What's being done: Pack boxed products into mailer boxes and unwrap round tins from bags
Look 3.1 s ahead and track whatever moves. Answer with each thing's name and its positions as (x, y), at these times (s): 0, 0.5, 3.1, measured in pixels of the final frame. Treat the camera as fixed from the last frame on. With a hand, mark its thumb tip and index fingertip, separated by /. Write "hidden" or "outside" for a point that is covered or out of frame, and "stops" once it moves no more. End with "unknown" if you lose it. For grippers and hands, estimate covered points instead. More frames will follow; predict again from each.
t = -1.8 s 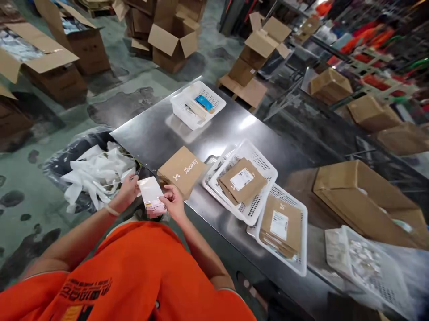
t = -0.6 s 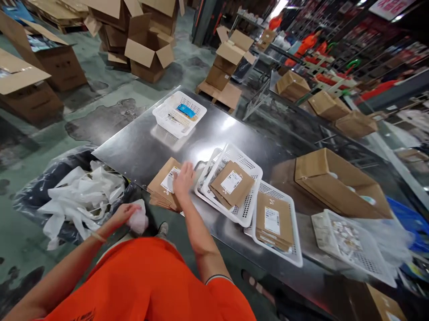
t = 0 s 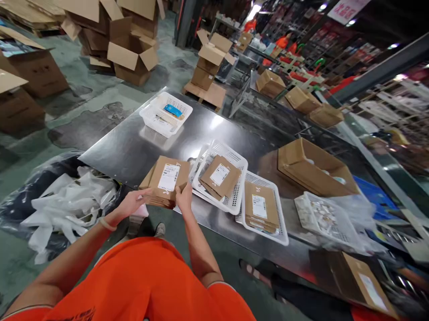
brown cardboard mailer: (169, 177) (222, 177) hidden
white shipping label: (169, 177) (219, 173) hidden
left hand: (149, 199)/(152, 192) (150, 216)/(151, 201) (151, 218)/(154, 205)
right hand: (176, 188)/(178, 185) (193, 186)/(197, 181) unknown

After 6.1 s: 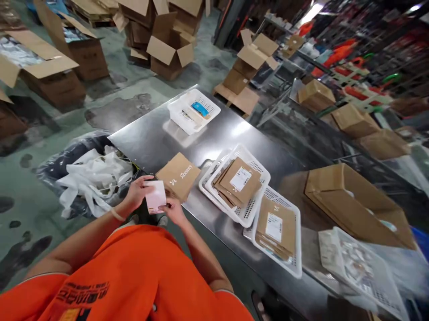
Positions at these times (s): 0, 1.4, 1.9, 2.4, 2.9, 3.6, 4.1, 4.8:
brown cardboard mailer: (178, 176) (178, 176) (180, 173) (244, 178) stops
folded strip of shipping labels: (156, 196) (155, 196) (155, 194) (154, 194) (149, 199) (156, 199) (159, 193) (152, 187)
white shipping label: hidden (179, 173) (182, 171) (245, 176) stops
left hand: (157, 186)/(153, 178) (154, 199)/(147, 202) (158, 186)/(160, 179) (158, 202)/(161, 189) (145, 176)/(141, 174) (159, 197)/(159, 190) (162, 199)/(159, 199) (150, 183)/(156, 173)

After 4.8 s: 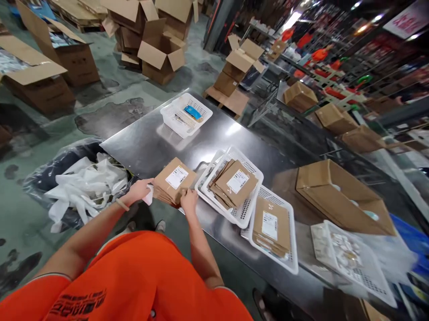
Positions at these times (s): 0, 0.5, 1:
brown cardboard mailer: (175, 179) (229, 177) (238, 183)
folded strip of shipping labels: (148, 194) (152, 203) (148, 201)
white shipping label: (177, 177) (230, 177) (239, 182)
left hand: (146, 190)/(151, 179) (154, 201)/(155, 199) (149, 187)/(147, 184)
right hand: (185, 189)/(186, 188) (242, 194)/(244, 191) (148, 208)/(152, 206)

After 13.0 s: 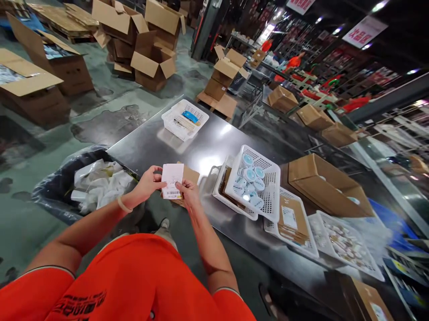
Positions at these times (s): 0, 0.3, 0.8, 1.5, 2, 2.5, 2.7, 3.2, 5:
folded strip of shipping labels: (172, 180) (167, 182) (170, 191) (170, 185) (172, 190) (170, 188) (172, 192) (171, 197) (150, 211)
left hand: (170, 182)/(163, 171) (162, 183)/(165, 174) (167, 171)/(165, 177) (168, 176)/(164, 184) (174, 178)/(172, 183) (165, 180)/(160, 186) (157, 188)/(152, 190) (166, 188)/(164, 189) (148, 216)/(153, 216)
right hand: (172, 182)/(174, 183) (167, 184)/(169, 176) (175, 186)/(175, 195) (174, 181)/(175, 186) (175, 181)/(174, 183) (184, 180)/(187, 187) (181, 182)/(184, 188) (178, 192)/(180, 192) (214, 176)/(209, 179)

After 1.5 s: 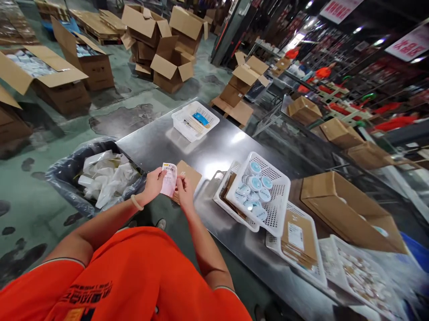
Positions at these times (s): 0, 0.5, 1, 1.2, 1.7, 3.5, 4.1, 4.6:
folded strip of shipping labels: (168, 180) (170, 185) (169, 183) (170, 187) (168, 192) (147, 203) stops
white shipping label: hidden hidden hidden hidden hidden (205, 176) (189, 175) (185, 178)
left hand: (167, 170)/(163, 178) (173, 173)/(171, 178) (165, 175)/(160, 180) (157, 182)/(152, 184) (165, 182)/(163, 183) (144, 207)/(149, 209) unknown
right hand: (173, 176)/(174, 182) (174, 176)/(173, 179) (183, 177)/(186, 184) (180, 178)/(183, 185) (175, 188)/(178, 189) (215, 178)/(210, 180) (187, 177)/(185, 174) (178, 184)/(176, 181)

